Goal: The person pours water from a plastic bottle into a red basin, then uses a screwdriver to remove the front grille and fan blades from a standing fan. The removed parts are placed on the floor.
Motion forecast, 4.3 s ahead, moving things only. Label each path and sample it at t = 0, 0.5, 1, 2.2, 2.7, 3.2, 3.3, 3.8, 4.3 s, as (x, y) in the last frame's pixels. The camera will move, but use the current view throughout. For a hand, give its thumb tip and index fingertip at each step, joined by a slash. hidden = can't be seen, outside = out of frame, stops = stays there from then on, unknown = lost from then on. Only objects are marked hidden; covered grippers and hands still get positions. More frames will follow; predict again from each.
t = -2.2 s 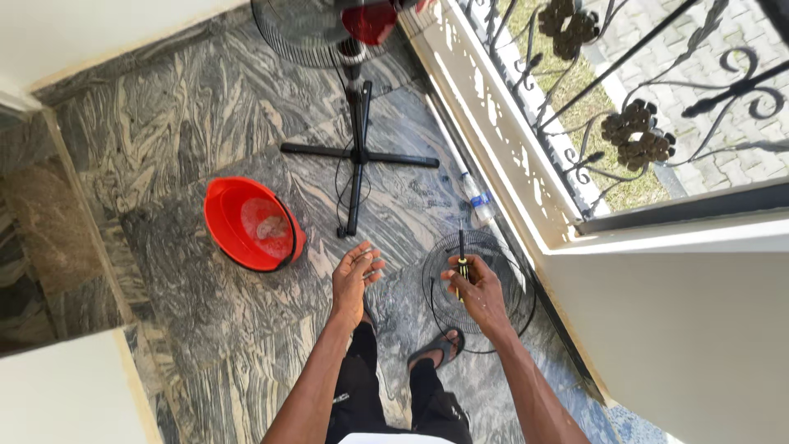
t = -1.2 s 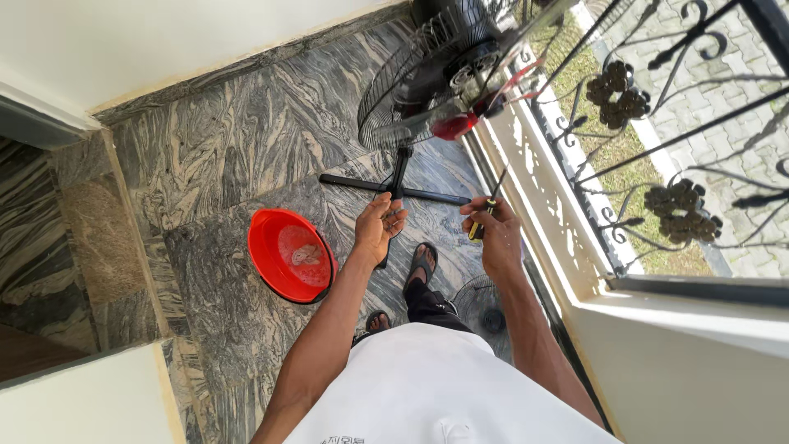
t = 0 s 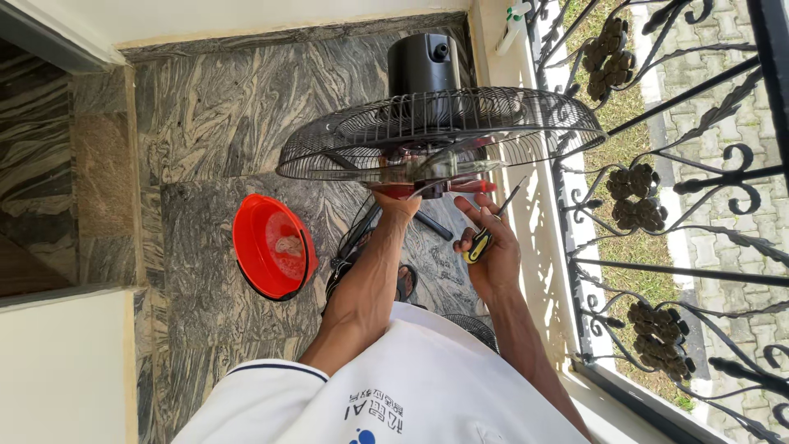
black and yellow screwdriver: (487, 233) (479, 241) (438, 225) (395, 245) (378, 249) (337, 219) (334, 195) (396, 94) (410, 87)
black standing fan: (425, 142) (381, 123) (393, 128) (341, 32) stops
small red fan blade: (432, 187) (432, 187) (432, 187) (432, 187) (432, 187) (432, 187) (432, 187) (433, 101) (449, 103)
black round blade cap: (432, 192) (432, 192) (432, 192) (432, 192) (432, 192) (432, 192) (432, 192) (332, 116) (342, 104)
left hand: (370, 174)/(386, 154) (359, 150)/(382, 136) (366, 145)/(387, 137) (348, 182)/(360, 169) (368, 265)/(376, 244) (344, 230)/(348, 224) (347, 207)/(346, 206) (393, 96)/(416, 66) (406, 104)/(441, 71)
right hand: (488, 215)/(480, 200) (472, 226)/(465, 211) (433, 210)/(432, 196) (388, 219)/(398, 196) (380, 254)/(382, 234) (370, 217)/(368, 206) (393, 189)/(398, 182) (442, 111)/(462, 119) (453, 120)/(464, 126)

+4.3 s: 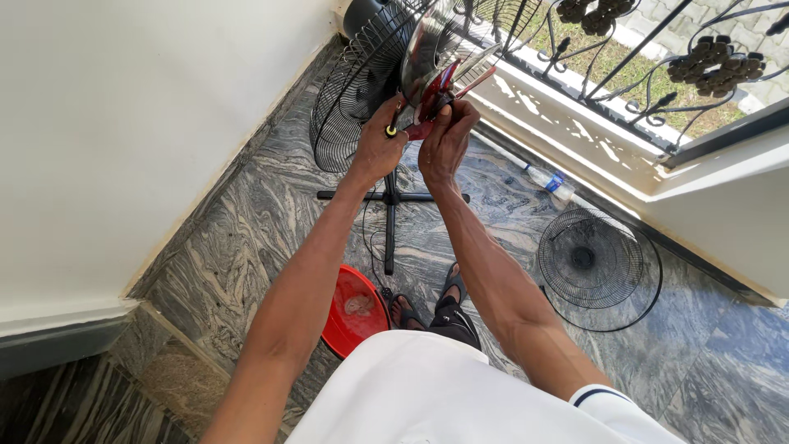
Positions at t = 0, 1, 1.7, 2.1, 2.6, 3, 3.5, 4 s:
left hand: (403, 134)/(407, 90) (397, 127)/(410, 78) (413, 121)/(405, 91) (419, 109)/(412, 104) stops
right hand: (447, 107)/(454, 106) (450, 101)/(446, 109) (434, 106)/(450, 96) (432, 105)/(445, 100) (450, 96)/(449, 103) (439, 101)/(442, 104) (439, 100)/(435, 109) (429, 106)/(434, 108)

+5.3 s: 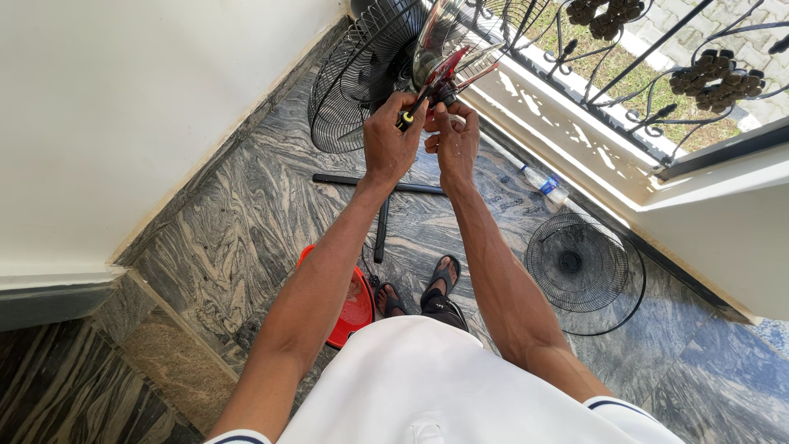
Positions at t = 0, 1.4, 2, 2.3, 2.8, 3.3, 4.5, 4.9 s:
black and yellow screwdriver: (412, 110) (411, 111) (413, 113) (414, 112) (412, 114) (414, 119) (473, 260) (459, 257)
small red fan blade: (440, 84) (449, 93) (454, 97) (455, 95) (454, 95) (457, 117) (622, 280) (552, 231)
black round blade cap: (445, 94) (446, 110) (454, 138) (453, 139) (446, 139) (449, 144) hidden hidden
left hand: (425, 103)/(419, 105) (427, 103)/(420, 105) (428, 104)/(421, 107) (428, 106)/(422, 108) (426, 108)/(422, 103) (430, 111)/(427, 107) (488, 233)/(483, 232) (469, 236)/(467, 239)
right hand: (436, 107)/(446, 108) (455, 113)/(440, 123) (470, 116)/(459, 120) (461, 113)/(457, 108) (460, 91)/(439, 105) (464, 95)/(445, 111) (543, 277)/(542, 270) (525, 269)/(524, 268)

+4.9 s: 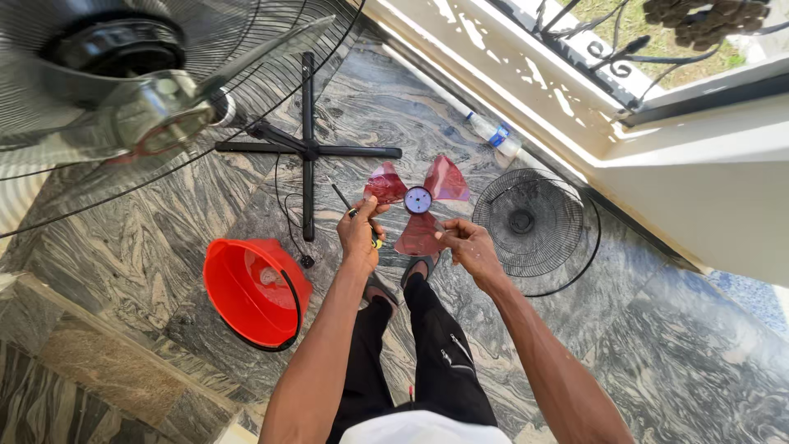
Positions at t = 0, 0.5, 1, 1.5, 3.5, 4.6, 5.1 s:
black and yellow screwdriver: (362, 224) (376, 186) (377, 190) (354, 199) (238, 117) (384, 196) (387, 212)
small red fan blade: (418, 200) (412, 180) (420, 166) (433, 164) stops
large clear fan blade: (160, 109) hidden hidden hidden (213, 127) (445, 145) (441, 177)
black round blade cap: hidden hidden hidden (439, 180) hidden (441, 199) hidden
left hand: (372, 198)/(371, 202) (386, 179)/(385, 179) (386, 182)/(386, 180) (363, 182)/(363, 178) (258, 123)/(265, 112) (396, 186)/(399, 179) (396, 205)/(400, 200)
right hand: (439, 234)/(441, 231) (425, 204)/(427, 203) (425, 186)/(429, 183) (437, 172)/(445, 162) (245, 118)/(234, 111) (437, 160)/(455, 136) (432, 187)/(455, 171)

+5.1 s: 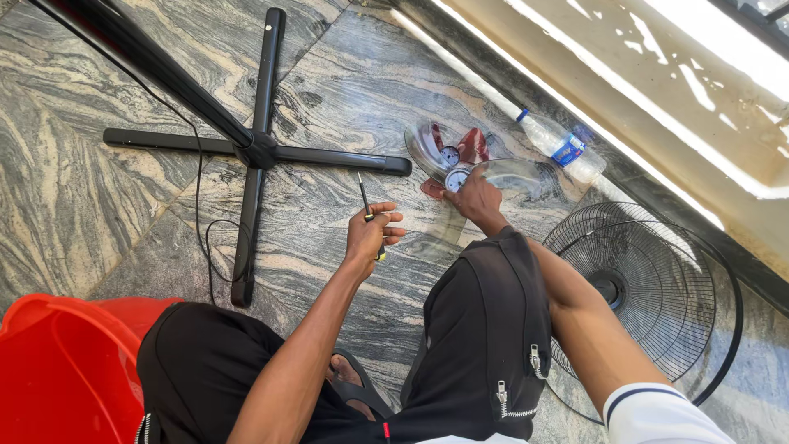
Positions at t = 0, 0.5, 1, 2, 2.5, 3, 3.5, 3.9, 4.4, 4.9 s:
black and yellow screwdriver: (370, 218) (377, 214) (460, 187) (622, 48) (633, 47) stops
large clear fan blade: (460, 180) (452, 180) (455, 197) stops
left hand: (386, 217)/(392, 208) (392, 212)/(392, 203) (436, 200)/(436, 188) (418, 205)/(419, 195) (418, 196)/(418, 187) (371, 150)/(378, 144) (359, 101)/(371, 128) (338, 97)/(361, 121) (332, 95)/(359, 119) (350, 104)/(366, 128)
right hand: (444, 195)/(482, 170) (443, 186)/(472, 171) (462, 199)/(459, 180) (601, 86)/(630, 47) (518, 152)/(527, 134) (407, 105)/(410, 79) (365, 141)/(362, 103) (358, 146)/(353, 97) (347, 156)/(344, 101) (364, 159)/(353, 114)

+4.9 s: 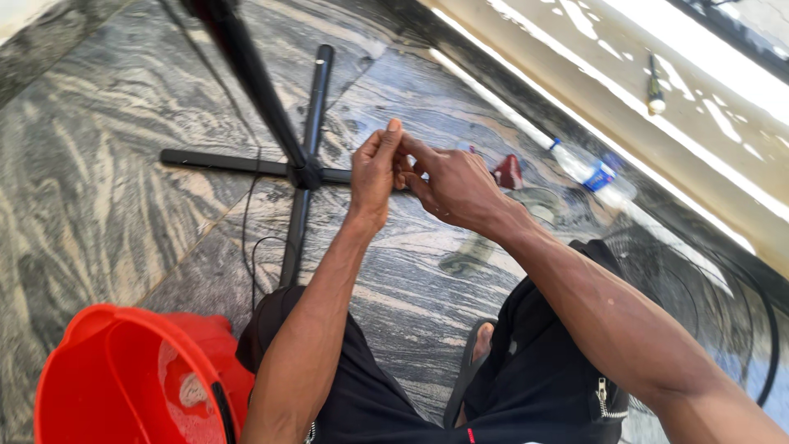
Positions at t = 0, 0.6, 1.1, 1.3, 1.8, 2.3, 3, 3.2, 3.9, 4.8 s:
black standing fan: (247, 62) (247, 62) (247, 62) (247, 62) (247, 62) (247, 62) outside outside outside outside
left hand: (395, 126)/(407, 150) (473, 173)/(482, 163) (442, 160)/(446, 140) (422, 154)/(430, 137) (402, 143)/(411, 125) (403, 122)/(402, 96) outside outside outside (525, 136)/(523, 98)
right hand: (405, 177)/(398, 135) (498, 184)/(491, 167) (447, 168)/(444, 164) (421, 164)/(421, 163) (401, 154)/(398, 148) (405, 139)/(394, 112) outside outside outside (514, 100)/(511, 95)

